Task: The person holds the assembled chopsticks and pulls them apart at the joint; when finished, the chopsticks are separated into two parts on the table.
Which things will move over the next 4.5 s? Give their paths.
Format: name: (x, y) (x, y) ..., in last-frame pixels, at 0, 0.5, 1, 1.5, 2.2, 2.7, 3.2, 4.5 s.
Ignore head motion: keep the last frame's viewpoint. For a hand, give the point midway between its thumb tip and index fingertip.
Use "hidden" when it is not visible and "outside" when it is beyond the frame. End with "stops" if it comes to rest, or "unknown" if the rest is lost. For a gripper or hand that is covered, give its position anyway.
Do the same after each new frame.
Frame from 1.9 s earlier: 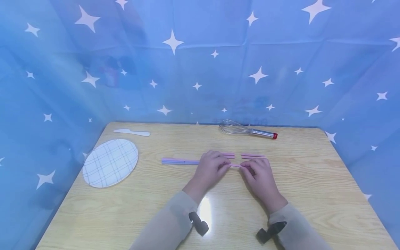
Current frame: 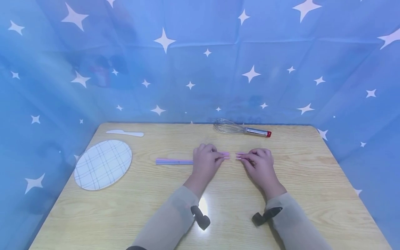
pink chopstick thick half: (225, 158) (225, 156) (226, 156) (215, 156) stops
pink chopstick thin half: (189, 164) (189, 164) (189, 164) (189, 164) (189, 164) (189, 164) (189, 164) (179, 163)
left hand: (229, 157) (229, 156) (231, 154) (224, 158) (199, 153) (182, 154) (175, 157) (178, 160)
right hand: (246, 159) (248, 159) (248, 157) (247, 157) (234, 156) (219, 158) (203, 160) (189, 161)

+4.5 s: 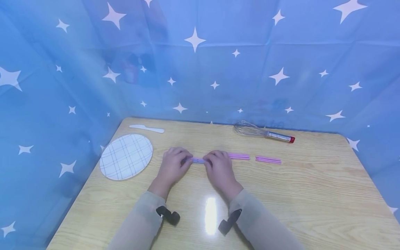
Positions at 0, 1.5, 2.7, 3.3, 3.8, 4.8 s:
pink chopstick thick half: (194, 162) (194, 160) (202, 161) (215, 160) (227, 162) (250, 165)
pink chopstick thin half: (202, 162) (202, 161) (211, 162) (226, 161) (239, 163) (265, 167)
left hand: (198, 159) (197, 158) (205, 159) (218, 161) (230, 162) (253, 165)
right hand: (208, 161) (208, 160) (217, 162) (230, 164) (241, 165) (266, 168)

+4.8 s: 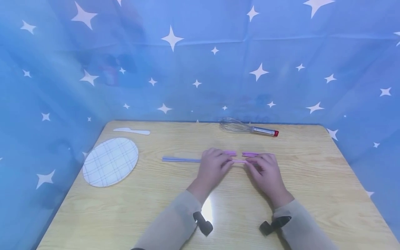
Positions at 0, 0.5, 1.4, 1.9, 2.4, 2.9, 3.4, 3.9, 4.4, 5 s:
pink chopstick thick half: (234, 161) (236, 160) (233, 160) (231, 158) (231, 156) (232, 155) (233, 155) (223, 157) stops
pink chopstick thin half: (244, 162) (246, 161) (246, 161) (245, 158) (246, 158) (247, 156) (252, 158) stops
left hand: (239, 161) (239, 159) (237, 158) (235, 157) (233, 156) (234, 156) (237, 154) (229, 153) (217, 151) (192, 149)
right hand: (251, 163) (252, 162) (252, 161) (254, 158) (254, 158) (255, 158) (247, 155) (235, 154) (226, 155) (212, 156)

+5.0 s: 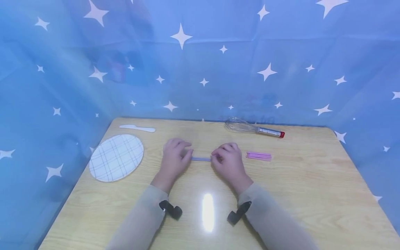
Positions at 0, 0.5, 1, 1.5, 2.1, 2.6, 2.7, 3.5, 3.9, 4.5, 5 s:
blue chopstick thick half: (183, 158) (183, 158) (189, 158) (189, 158) (189, 158) (188, 158) (187, 157) (190, 159) (194, 159) (205, 158) (219, 159)
blue chopstick thin half: (202, 160) (202, 160) (197, 159) (198, 159) (197, 159) (198, 158) (199, 158) (206, 160) (209, 160) (219, 160) (233, 160)
left hand: (197, 148) (190, 153) (192, 158) (193, 157) (192, 158) (193, 156) (192, 155) (195, 158) (199, 158) (208, 158) (221, 159)
right hand: (217, 155) (205, 157) (203, 159) (204, 160) (204, 161) (205, 157) (206, 157) (213, 160) (217, 161) (226, 161) (239, 161)

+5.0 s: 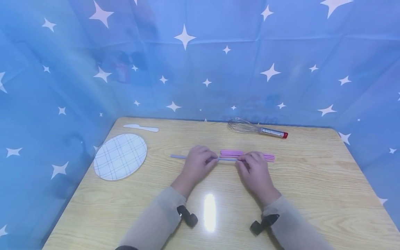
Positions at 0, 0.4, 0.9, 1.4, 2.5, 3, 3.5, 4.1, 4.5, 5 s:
blue chopstick thick half: (221, 159) (231, 159) (243, 157) (241, 157) (240, 156) (242, 156) (244, 156) (238, 157) stops
blue chopstick thin half: (235, 160) (245, 160) (254, 160) (252, 160) (258, 159) (258, 160) (258, 159) (264, 161) stops
left hand: (223, 159) (233, 159) (242, 158) (243, 159) (238, 157) (240, 156) (239, 156) (237, 153) (228, 152) (201, 152)
right hand: (242, 161) (252, 160) (261, 162) (261, 162) (268, 161) (266, 162) (265, 161) (257, 158) (247, 159) (230, 165)

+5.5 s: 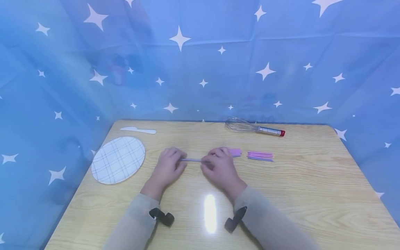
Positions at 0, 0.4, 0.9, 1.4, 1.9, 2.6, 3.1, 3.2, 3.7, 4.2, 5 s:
blue chopstick thick half: (184, 160) (188, 162) (188, 160) (188, 158) (188, 157) (195, 157) (206, 155) (209, 155) (222, 157) (234, 159) (237, 159)
blue chopstick thin half: (198, 160) (197, 163) (199, 162) (199, 160) (202, 158) (209, 157) (221, 155) (223, 155) (237, 158) (249, 160) (253, 161)
left hand: (191, 159) (191, 162) (191, 160) (191, 158) (190, 157) (197, 157) (209, 155) (211, 155) (225, 157) (236, 159) (240, 159)
right hand: (206, 163) (203, 164) (205, 162) (206, 161) (208, 160) (216, 157) (227, 156) (230, 156) (244, 159) (256, 160) (261, 162)

